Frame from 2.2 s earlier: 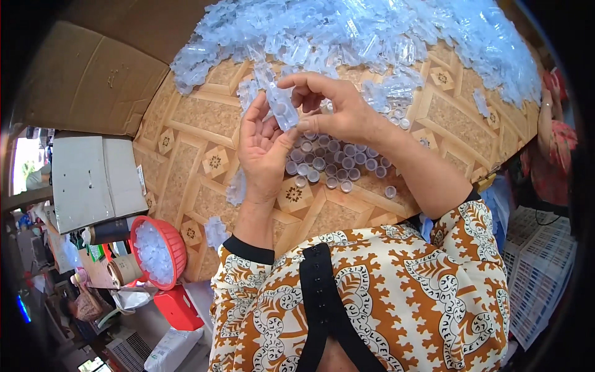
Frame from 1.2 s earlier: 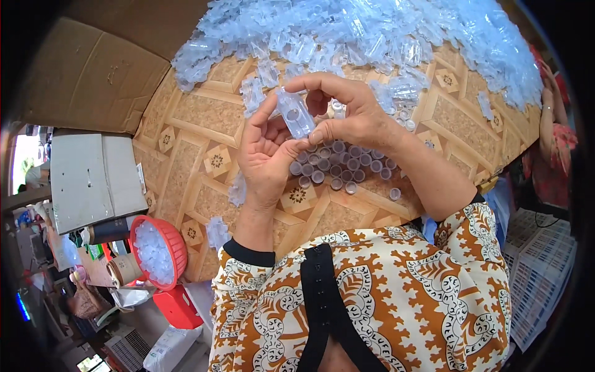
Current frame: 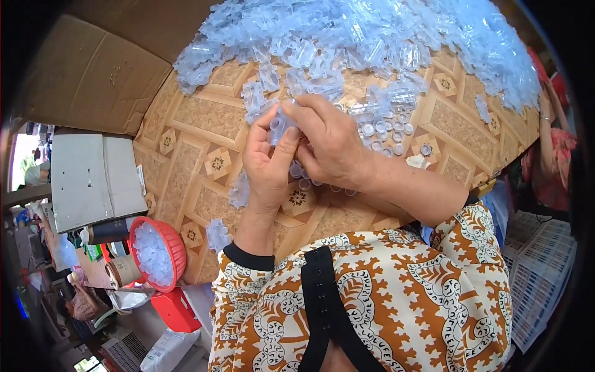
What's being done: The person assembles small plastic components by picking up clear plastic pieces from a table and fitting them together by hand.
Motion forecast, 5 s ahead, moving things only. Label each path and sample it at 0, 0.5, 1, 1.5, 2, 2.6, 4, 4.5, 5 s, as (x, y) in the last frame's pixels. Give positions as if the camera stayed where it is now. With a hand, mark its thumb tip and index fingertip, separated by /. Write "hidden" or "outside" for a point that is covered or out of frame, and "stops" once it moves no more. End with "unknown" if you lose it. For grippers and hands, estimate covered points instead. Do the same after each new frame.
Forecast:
clear plastic housing: (281, 126) (291, 128) (252, 126) (268, 128) (300, 137) (304, 143) (308, 153) (324, 160) (298, 232)
small round plastic cap: hidden hidden hidden (318, 138) (318, 112) (307, 137) hidden hidden hidden
left hand: (292, 133)/(280, 106) (291, 135)/(286, 112) (267, 131)/(250, 114) (288, 136)/(271, 115) (316, 149)/(294, 118) (319, 157)/(294, 115) (319, 157)/(306, 110) (318, 159)/(293, 129) (282, 198)/(272, 184)
right hand: (293, 138)/(290, 107) (304, 121)/(297, 112) (316, 99)/(310, 96) (324, 138)/(321, 132) (322, 114)/(321, 109) (320, 135)/(312, 129) (309, 144)/(294, 128) (304, 133)/(289, 131) (290, 143)/(281, 140)

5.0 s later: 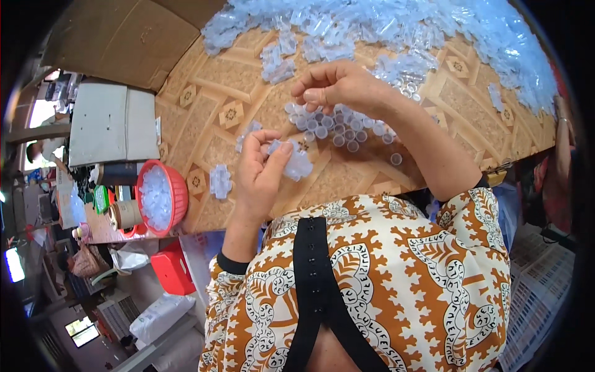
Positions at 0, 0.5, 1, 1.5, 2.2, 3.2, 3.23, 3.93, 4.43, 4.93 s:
clear plastic housing: (292, 161) (269, 181) (251, 198) (237, 211) (214, 202) stops
clear plastic half shell: (247, 136) (247, 136) (247, 136) (247, 136) (286, 104) (296, 73) (299, 75) (296, 65) stops
clear plastic half shell: hidden hidden hidden hidden hidden hidden hidden (332, 46) (311, 57) (312, 69)
left hand: (288, 146)/(281, 134) (289, 165)/(274, 162) (284, 169)/(271, 166) (240, 194)/(236, 189) (278, 119)/(276, 105) (287, 89)/(284, 71) (287, 89)/(286, 72) (313, 84)/(292, 67) (319, 88)/(293, 66) (319, 91)/(292, 69)
right hand: (303, 97)/(295, 95) (294, 108)/(285, 104) (294, 100)/(287, 92) (295, 106)/(288, 100) (292, 108)/(286, 93) (315, 84)/(300, 70) (316, 84)/(302, 72) (338, 54)/(337, 36) (327, 67)/(321, 46) (322, 77)/(308, 51)

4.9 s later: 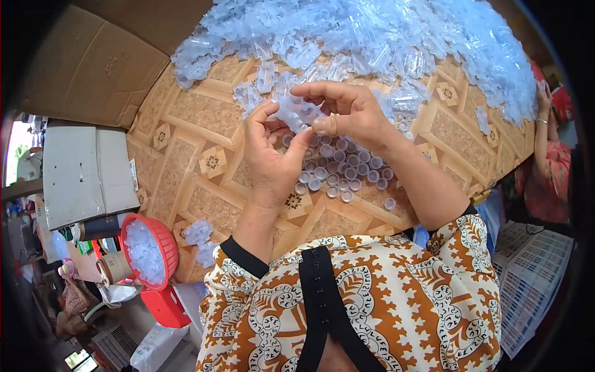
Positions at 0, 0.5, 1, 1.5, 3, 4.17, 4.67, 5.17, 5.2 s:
left hand: (309, 133)/(278, 107) (314, 140)/(286, 109) (310, 143)/(288, 105) stops
right hand: (316, 123)/(297, 90) (328, 141)/(298, 99) (319, 147)/(300, 92) (312, 143)/(300, 94) (316, 136)/(303, 94) (315, 139)/(301, 98) stops

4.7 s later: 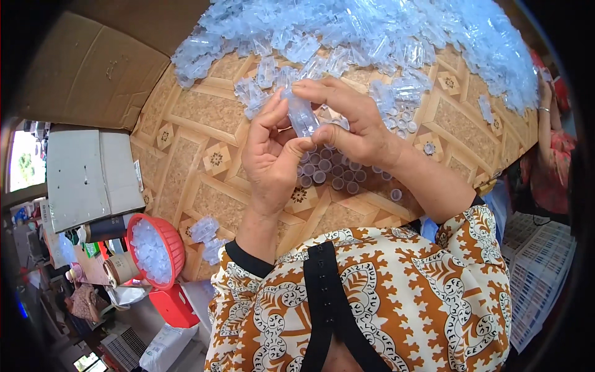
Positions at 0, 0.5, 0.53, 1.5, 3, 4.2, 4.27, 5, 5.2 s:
right hand: (319, 133)/(299, 91) (315, 131)/(298, 88) (316, 132)/(298, 89) (319, 143)/(302, 80) (325, 143)/(301, 83) (329, 141)/(305, 83) (331, 138)/(306, 83) (327, 143)/(302, 85) (321, 144)/(301, 87)

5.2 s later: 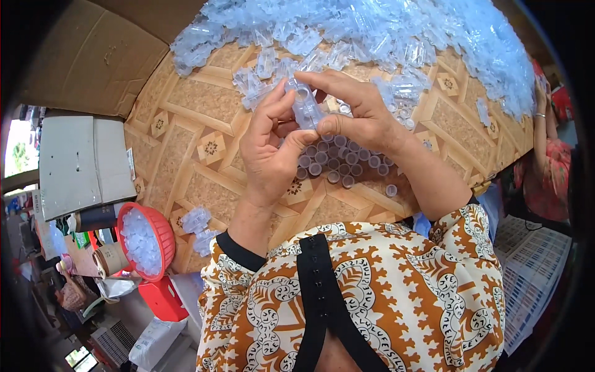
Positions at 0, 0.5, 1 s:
clear plastic half shell: (304, 106) (302, 105) (292, 100)
clear plastic half shell: (309, 104) (305, 103) (297, 100)
right hand: (318, 135)/(300, 78) (313, 131)/(298, 77) (299, 119)/(299, 78)

